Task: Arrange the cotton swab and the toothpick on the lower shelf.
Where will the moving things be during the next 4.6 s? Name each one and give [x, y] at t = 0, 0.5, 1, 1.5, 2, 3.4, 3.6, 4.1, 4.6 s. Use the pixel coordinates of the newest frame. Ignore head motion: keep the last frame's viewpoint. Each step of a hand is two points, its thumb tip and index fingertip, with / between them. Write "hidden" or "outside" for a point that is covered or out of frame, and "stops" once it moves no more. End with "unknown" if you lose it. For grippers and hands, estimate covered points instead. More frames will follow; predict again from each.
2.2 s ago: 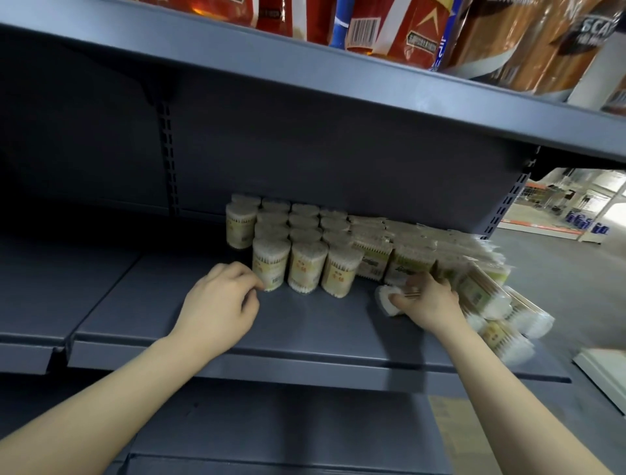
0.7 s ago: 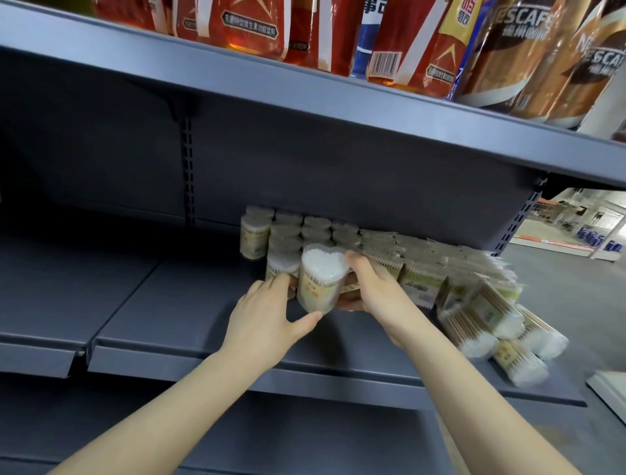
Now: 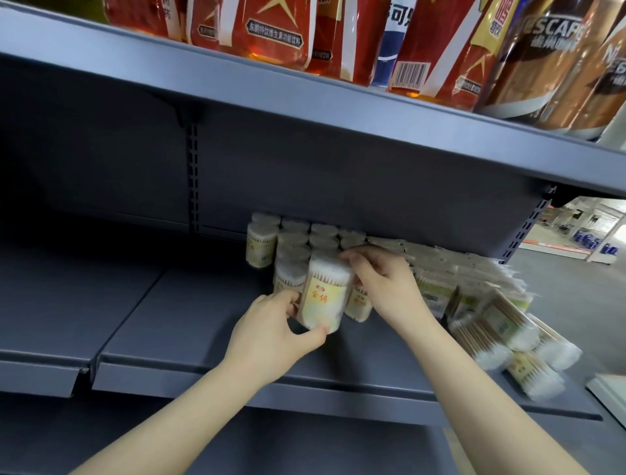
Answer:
clear tub of cotton swabs: [325, 292] [316, 301] [293, 299] [253, 295] [251, 297] [260, 258] stops
left hand: [330, 323]/[312, 304] [317, 323]/[307, 311] [300, 320]/[280, 304] [252, 312]/[233, 293] [251, 289]/[256, 254] [265, 251]/[275, 237] [273, 244]/[271, 254] [338, 277]/[343, 272] [402, 324]/[407, 317]
right hand: [352, 253]/[336, 255] [332, 252]/[333, 273] [304, 251]/[303, 263] [291, 254]/[278, 248] [305, 242]/[291, 235] [284, 239]/[279, 230] [305, 239]/[295, 227] [389, 270]/[373, 258] [504, 325]/[498, 296]

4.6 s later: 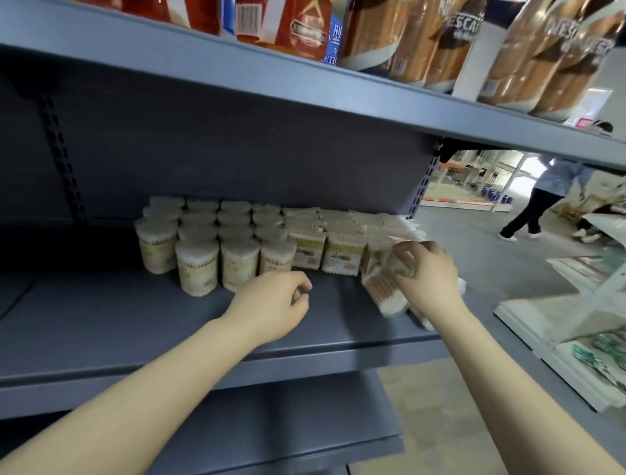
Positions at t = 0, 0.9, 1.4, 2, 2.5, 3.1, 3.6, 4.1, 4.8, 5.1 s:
clear tub of cotton swabs: [399, 265] [407, 260] [353, 257] [255, 266] [239, 264] [225, 270] [218, 289] [215, 296] [158, 297] [124, 296]
left hand: [307, 286]/[315, 278] [322, 302]/[328, 301] [289, 297]/[293, 284] [248, 294]/[233, 264] [217, 282]/[210, 239] [210, 253]/[208, 244] [204, 250]/[210, 258] [204, 257]/[210, 268] [158, 275]/[153, 261] [124, 285]/[126, 260]
right hand: [400, 271]/[395, 247] [411, 268]/[427, 256] [370, 239]/[372, 235] [278, 244]/[274, 239] [267, 257]/[254, 251] [241, 282]/[235, 275] [245, 313]/[236, 304] [238, 322]/[233, 313] [208, 256]/[195, 249] [185, 246]/[172, 241]

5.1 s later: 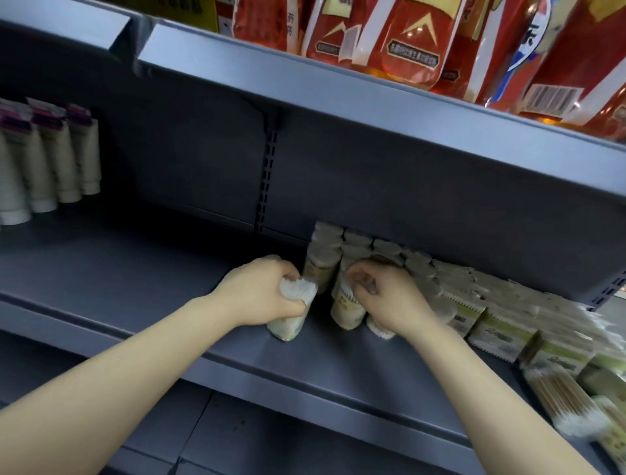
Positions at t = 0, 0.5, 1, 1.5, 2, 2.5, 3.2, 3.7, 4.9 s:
clear tub of cotton swabs: [291, 309] [307, 298] [320, 291] [323, 285] [318, 285] stops
clear tub of cotton swabs: [565, 400] [565, 400] [565, 400] [565, 400] [565, 400] [562, 395] [558, 389] [549, 392] [536, 379]
left hand: [307, 305]/[304, 279] [313, 291]/[321, 270] [320, 280]/[332, 263] [331, 283]/[336, 276] [365, 301]/[371, 297] [452, 363]/[469, 355] [463, 378]/[476, 372] [469, 383]/[482, 378] [457, 378]/[469, 369]
right hand: [355, 281]/[342, 272] [363, 271]/[349, 253] [357, 268]/[347, 252] [356, 268]/[352, 243] [423, 298]/[401, 283] [525, 371]/[506, 341] [545, 397]/[557, 376] [548, 408]/[546, 375] [526, 378]/[537, 345]

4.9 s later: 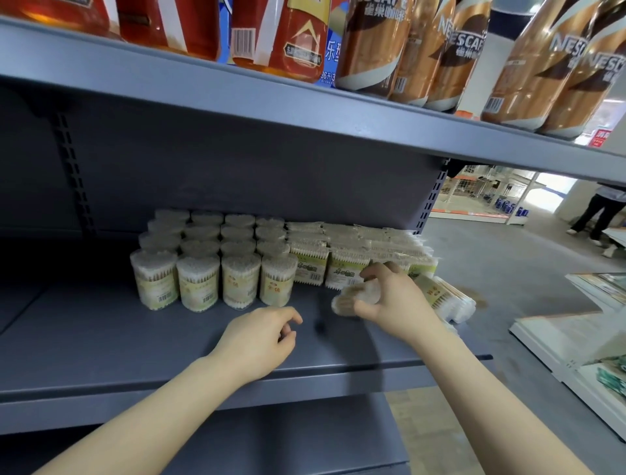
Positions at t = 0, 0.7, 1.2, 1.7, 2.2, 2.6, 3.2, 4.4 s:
clear tub of cotton swabs: [356, 300] [291, 297] [248, 297] [218, 282] [204, 286] [185, 291] [93, 306] [87, 287]
left hand: [296, 322]/[308, 310] [288, 315]/[278, 275] [254, 316]/[234, 273] [221, 311]/[221, 294] [216, 309]/[196, 287] [196, 303]/[177, 274] [109, 324]/[71, 289] [71, 269]/[94, 265]
right hand: [346, 301]/[359, 272] [285, 257]/[304, 263] [245, 250]/[270, 273] [240, 244]/[232, 244] [220, 248]/[217, 245] [198, 254]/[195, 247] [186, 244]/[167, 238] [165, 222]/[159, 213]

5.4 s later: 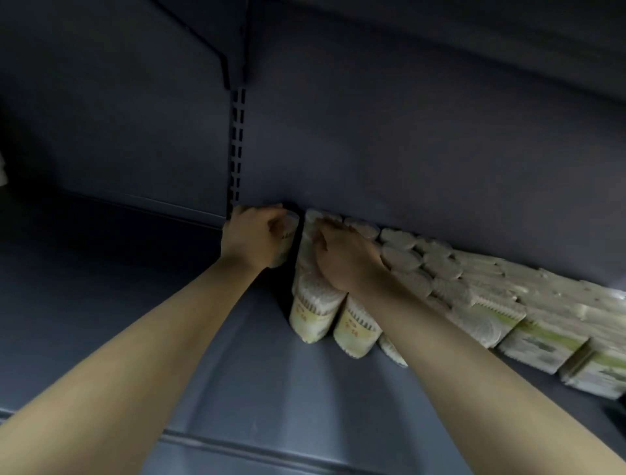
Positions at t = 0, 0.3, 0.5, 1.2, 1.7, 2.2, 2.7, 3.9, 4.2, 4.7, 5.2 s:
clear tub of cotton swabs: outside outside outside outside outside outside hidden [594, 413] [559, 400] [491, 367] [459, 341]
left hand: [282, 214]/[287, 219] [292, 209]/[292, 212] [294, 208]/[296, 210] [282, 229]/[289, 203] [311, 250]/[311, 255] [433, 301]/[429, 297] [573, 404]/[586, 390] [573, 453]/[576, 446] [538, 442]/[536, 416] [570, 466]/[503, 398] [550, 433]/[479, 388]
right hand: [315, 229]/[314, 212] [316, 229]/[316, 217] [315, 230]/[316, 216] [325, 228]/[318, 213] [369, 252]/[362, 247] [506, 314]/[486, 294] outside/[625, 387] outside outside [582, 363]/[563, 355] [529, 313]/[540, 349]

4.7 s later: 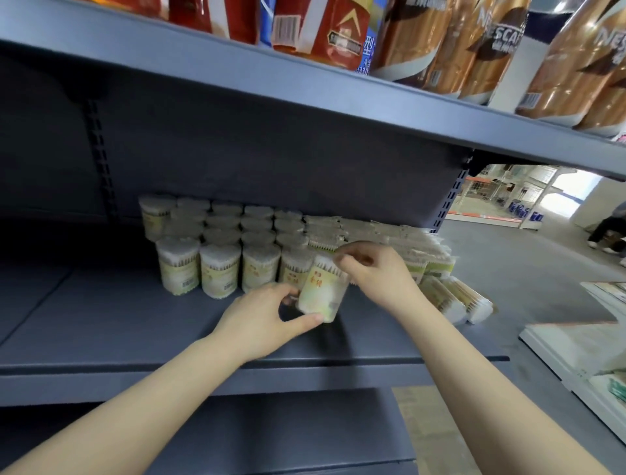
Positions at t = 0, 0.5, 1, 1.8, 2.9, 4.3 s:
clear tub of cotton swabs: [324, 288] [289, 270] [256, 270] [132, 303] [108, 266] [145, 225]
left hand: [325, 313]/[306, 294] [303, 292]/[279, 286] [269, 293]/[251, 266] [151, 311]/[116, 275] [104, 258]/[125, 254] [151, 210]/[166, 202]
right hand: [334, 255]/[328, 254] [294, 228]/[296, 246] [261, 234]/[260, 237] [209, 247]/[191, 243] [178, 219]/[173, 211] [178, 215]/[177, 204]

